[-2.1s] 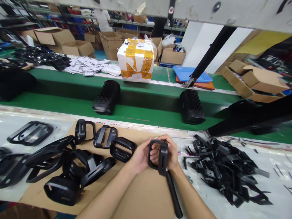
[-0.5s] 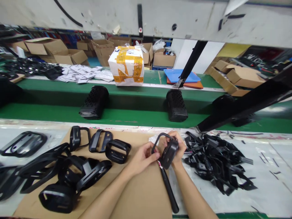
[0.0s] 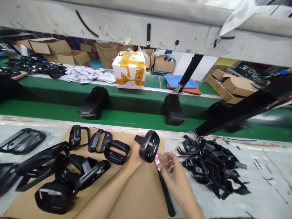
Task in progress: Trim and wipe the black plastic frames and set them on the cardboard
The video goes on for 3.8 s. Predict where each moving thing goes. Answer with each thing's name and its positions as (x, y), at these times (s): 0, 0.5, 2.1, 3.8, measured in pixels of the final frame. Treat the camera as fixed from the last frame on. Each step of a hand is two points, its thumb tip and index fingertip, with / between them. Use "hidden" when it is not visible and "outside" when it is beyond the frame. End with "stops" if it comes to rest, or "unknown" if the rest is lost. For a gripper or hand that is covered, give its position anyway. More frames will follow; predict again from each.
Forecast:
black plastic frame with handle: (159, 149) (155, 146) (157, 148) (153, 153)
mallet with white-wrapped head and black handle: (163, 181) (171, 179) (176, 175) (170, 164)
right hand: (161, 163)/(162, 153) (171, 180)/(166, 177) (169, 183)/(169, 178) (157, 166)/(158, 171)

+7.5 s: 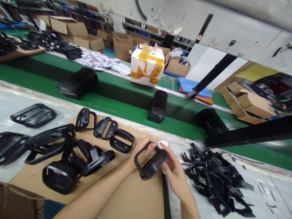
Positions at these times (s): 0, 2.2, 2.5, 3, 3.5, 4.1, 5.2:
black plastic frame with handle: (151, 162) outside outside stops
black plastic frame with handle: (122, 141) (122, 141) (122, 141) (135, 160) (157, 192) (151, 134) (151, 138)
thin black strip: hidden hidden hidden hidden (201, 150) (165, 133) (149, 145)
left hand: (155, 143)/(153, 148) outside (91, 122)/(94, 113) unknown
right hand: (161, 159)/(161, 145) (153, 143)/(149, 144) (153, 142)/(149, 143) (195, 151)/(192, 150) (212, 152)/(210, 154) (169, 147)/(166, 146) (155, 150)/(150, 147)

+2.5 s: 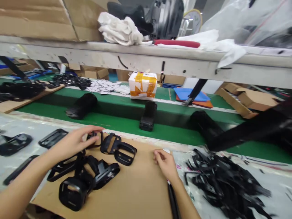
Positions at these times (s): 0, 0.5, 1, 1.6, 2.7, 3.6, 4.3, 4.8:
black plastic frame with handle: (125, 153) (137, 169) (157, 196) (151, 143) (152, 148) (160, 158) (169, 156) (172, 155)
thin black strip: hidden hidden (201, 154) (162, 141) (150, 154) hidden hidden hidden
right hand: (154, 151)/(152, 153) (194, 156)/(192, 156) (211, 155)/(211, 157) (167, 153)/(164, 153) (157, 159)/(152, 156) (164, 162)/(164, 142) (177, 158)/(173, 142) unknown

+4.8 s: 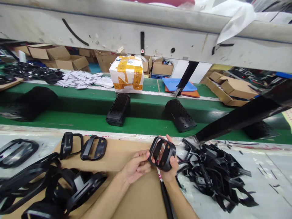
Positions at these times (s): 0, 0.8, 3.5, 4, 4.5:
black plastic frame with handle: (162, 153) (148, 154) (149, 154) (140, 161) (145, 157)
mallet with white-wrapped head and black handle: (163, 189) (163, 189) hidden (172, 172) (163, 167)
left hand: (150, 153)/(151, 159) (144, 150)/(147, 146) (139, 152)/(140, 138) (145, 163)/(147, 155) (146, 157)/(146, 163)

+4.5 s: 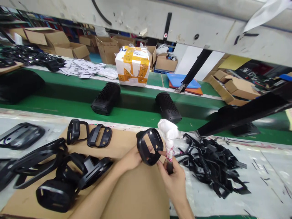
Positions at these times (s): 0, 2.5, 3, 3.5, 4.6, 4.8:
black plastic frame with handle: (150, 147) (155, 147) (154, 145) (143, 154) (163, 141) (162, 144)
mallet with white-wrapped head and black handle: (169, 155) hidden (166, 170) (158, 177) stops
left hand: (151, 146)/(150, 152) (143, 145)/(148, 132) (143, 142)/(148, 134) (142, 139)/(144, 147) (148, 141)/(151, 143) (147, 141)/(150, 144)

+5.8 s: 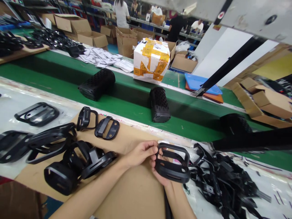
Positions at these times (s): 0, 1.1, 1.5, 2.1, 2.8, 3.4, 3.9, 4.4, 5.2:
black plastic frame with handle: (172, 163) hidden outside outside hidden hidden hidden hidden (7, 108)
black plastic frame with handle: (87, 119) (87, 119) (87, 119) (87, 119) (87, 119) (114, 139) (144, 160) (156, 140) (155, 147)
thin black strip: hidden hidden hidden hidden hidden hidden (211, 147) (168, 132) (163, 136)
left hand: (159, 148)/(158, 154) (151, 180)/(148, 171) outside outside (93, 113)/(95, 113) unknown
right hand: (164, 150)/(157, 154) (154, 151)/(152, 150) unknown

